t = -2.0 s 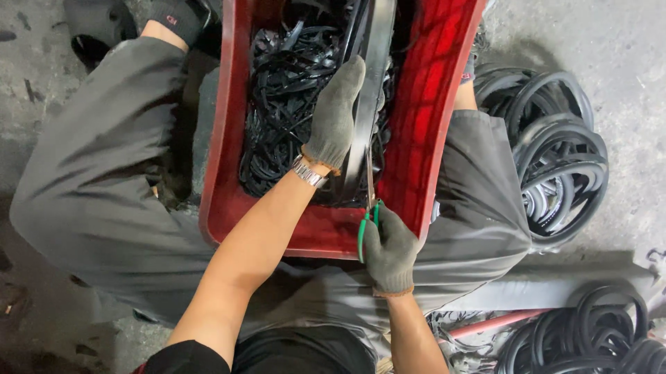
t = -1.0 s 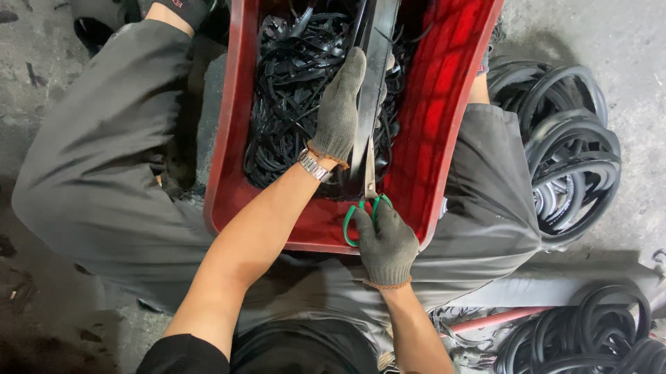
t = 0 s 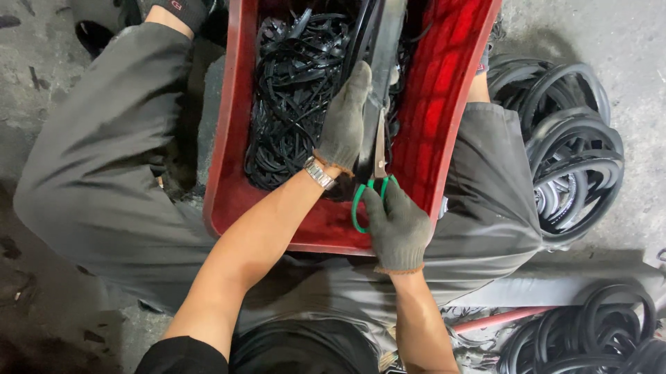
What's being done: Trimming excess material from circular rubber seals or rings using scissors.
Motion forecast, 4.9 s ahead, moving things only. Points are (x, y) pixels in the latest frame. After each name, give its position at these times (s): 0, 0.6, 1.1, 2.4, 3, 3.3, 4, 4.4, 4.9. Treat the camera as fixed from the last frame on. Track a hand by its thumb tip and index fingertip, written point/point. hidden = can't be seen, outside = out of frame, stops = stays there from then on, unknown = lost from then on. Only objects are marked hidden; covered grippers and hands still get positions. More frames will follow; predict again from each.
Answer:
green-handled scissors: (380, 170) (381, 181) (380, 179) (427, 151) (418, 164) (418, 163) (410, 168) (370, 185) (383, 195)
black rubber seal ring: (376, 77) (375, 79) (373, 89) (380, 97) (387, 107) (391, 108) (391, 106) (362, 109) (378, 84)
left hand: (356, 69)/(381, 62) (364, 78)/(383, 72) (358, 82)/(385, 86) (381, 103)/(392, 117) (428, 141)/(401, 134) (426, 143)/(398, 136) (414, 117)/(398, 120) (350, 49)/(383, 66) (369, 59)/(405, 60)
right hand: (368, 190)/(378, 193) (373, 197)/(380, 199) (371, 197)/(381, 196) (419, 165)/(400, 162) (395, 185)/(398, 176) (395, 183)/(399, 174) (386, 191)/(392, 176) (362, 207)/(361, 193) (379, 217)/(387, 200)

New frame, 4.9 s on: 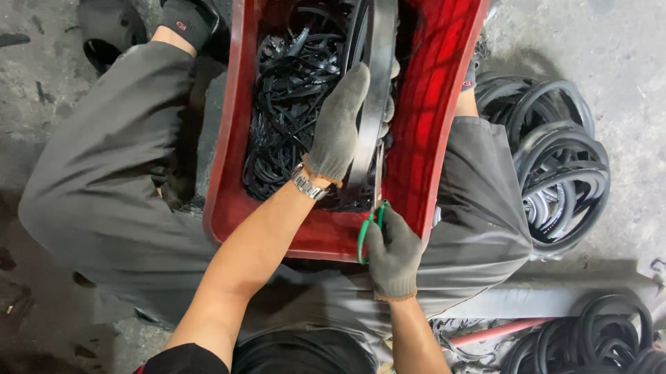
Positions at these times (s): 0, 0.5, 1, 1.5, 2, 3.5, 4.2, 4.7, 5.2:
green-handled scissors: (377, 202) (372, 193) (368, 188) (370, 187) (372, 182) (382, 164) (396, 153) (404, 132) (434, 103)
black rubber seal ring: (369, 93) (372, 90) (369, 91) (370, 91) (370, 91) (372, 93) (378, 99) (377, 100) (388, 114)
left hand: (360, 70)/(394, 71) (360, 81)/(391, 87) (358, 80)/(388, 90) (358, 85)/(389, 93) (358, 87)/(387, 95) (364, 97)/(388, 105) (373, 110)/(388, 108) (377, 116)/(390, 121) (402, 153)/(401, 167)
right hand: (373, 223)/(381, 206) (358, 211)/(373, 209) (355, 207)/(370, 212) (356, 206)/(372, 208) (358, 201)/(376, 207) (372, 184)/(381, 186) (384, 173)/(397, 182) (396, 149)/(405, 158) (436, 115)/(425, 134)

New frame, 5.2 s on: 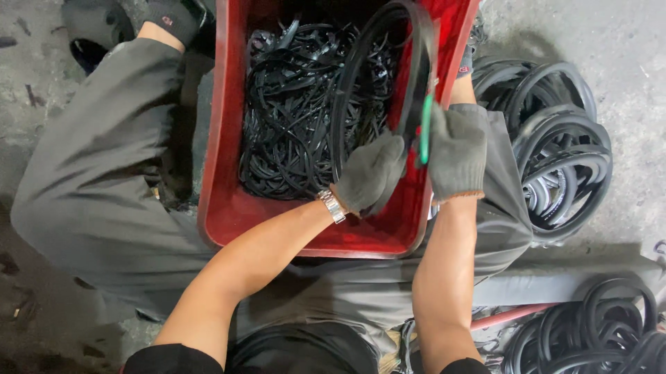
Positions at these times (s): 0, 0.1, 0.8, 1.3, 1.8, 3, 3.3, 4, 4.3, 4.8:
green-handled scissors: (430, 93) (449, 87) (399, 201) (374, 184) (364, 178) (367, 167) (368, 164) (372, 152) (374, 145) (380, 136)
black rubber seal ring: (383, 106) (380, 108) (376, 95) (361, 78) (354, 78) (358, 79) stops
left hand: (398, 145)/(398, 160) (398, 151)/(400, 169) (367, 58)/(417, 63) (352, 58)/(387, 59) (344, 56)/(378, 63) (348, 66)/(377, 68) (349, 68)/(382, 75) (353, 73)/(384, 86) stops
right hand: (431, 105)/(421, 125) (447, 106)/(427, 114) (398, 221)/(382, 212) (365, 205)/(379, 195) (349, 197)/(367, 195) (354, 187)/(370, 188) (354, 183)/(371, 185) (361, 173)/(376, 180) (363, 166)/(379, 174) (370, 156)/(386, 163)

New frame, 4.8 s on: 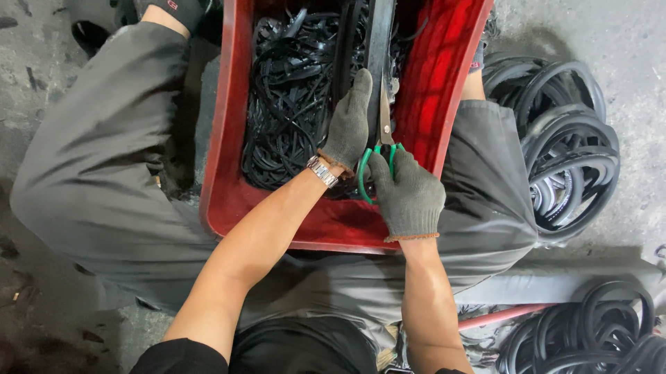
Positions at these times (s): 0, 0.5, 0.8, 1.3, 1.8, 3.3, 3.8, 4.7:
green-handled scissors: (386, 135) (391, 127) (394, 122) (396, 116) (401, 108) (400, 196) (374, 182) (377, 167)
black rubber seal ring: (367, 79) (368, 81) (369, 83) (371, 85) (373, 90) (389, 66) (372, 70) (375, 73)
left hand: (363, 73)/(394, 86) (366, 79)/(387, 96) (369, 83)/(389, 99) (370, 85)/(390, 102) (374, 93)/(389, 117) (380, 50)/(427, 57) (360, 49)/(400, 64) (363, 63)/(398, 84)
right hand: (376, 154)/(391, 163) (380, 147)/(396, 156) (384, 142)/(401, 158) (387, 135)/(404, 154) (390, 126)/(410, 145) (398, 214)/(388, 202) (366, 203)/(380, 193) (361, 185)/(377, 179)

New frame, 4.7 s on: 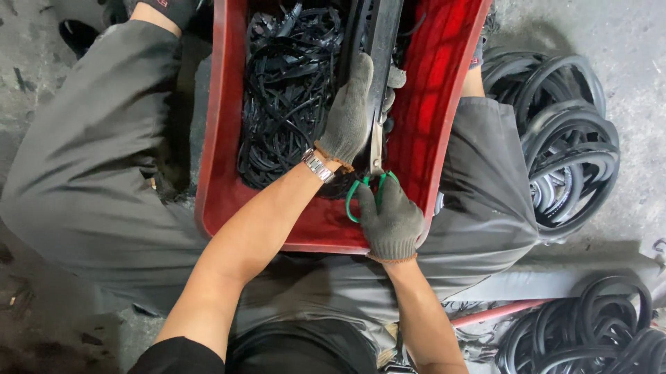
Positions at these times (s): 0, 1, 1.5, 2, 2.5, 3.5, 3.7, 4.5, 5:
green-handled scissors: (376, 166) (378, 153) (379, 146) (386, 131) (390, 124) (371, 179) (372, 173) (373, 168) (383, 153)
left hand: (360, 60)/(397, 81) (360, 65)/(394, 88) (359, 66)/(392, 89) (363, 73)/(393, 95) (364, 75)/(394, 94) (361, 59)/(394, 76) (363, 63)/(397, 83) (362, 68)/(391, 90) (371, 74)/(399, 94)
right hand: (360, 185)/(376, 179) (365, 173)/(379, 177) (366, 168)/(379, 173) (375, 151)/(389, 156) (380, 144)/(391, 159) (356, 197)/(376, 194) (358, 192)/(377, 188) (360, 187)/(374, 189) (370, 172)/(382, 180)

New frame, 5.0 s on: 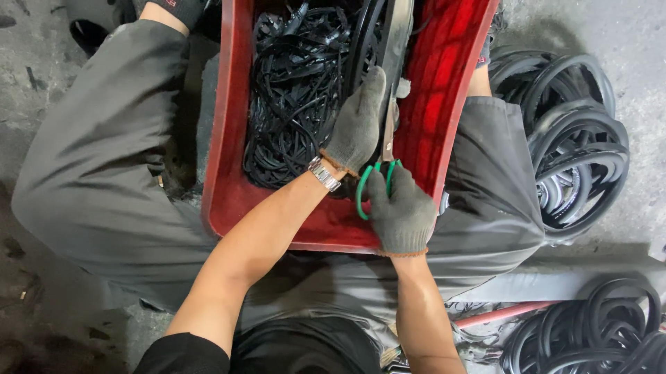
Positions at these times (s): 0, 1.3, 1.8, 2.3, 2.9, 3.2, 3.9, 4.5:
green-handled scissors: (387, 153) (393, 187) (377, 176) (373, 173) (372, 152) (373, 149) (379, 133) (375, 176)
black rubber seal ring: (381, 77) (407, 56) (380, 65) (371, 64) (370, 63) (371, 63) (370, 65) (370, 75)
left hand: (375, 73)/(403, 93) (395, 21)/(426, 15) (366, 62)/(398, 62) (351, 50)/(381, 52) (349, 54)/(379, 55) (351, 51)/(385, 57) (356, 57)/(388, 76) (354, 54)/(390, 66)
right hand: (374, 172)/(385, 180) (384, 210)/(398, 193) (366, 195)/(380, 195) (361, 193)/(376, 192) (355, 171)/(374, 163) (355, 171)/(374, 168) (366, 154)/(384, 162) (364, 194)/(377, 191)

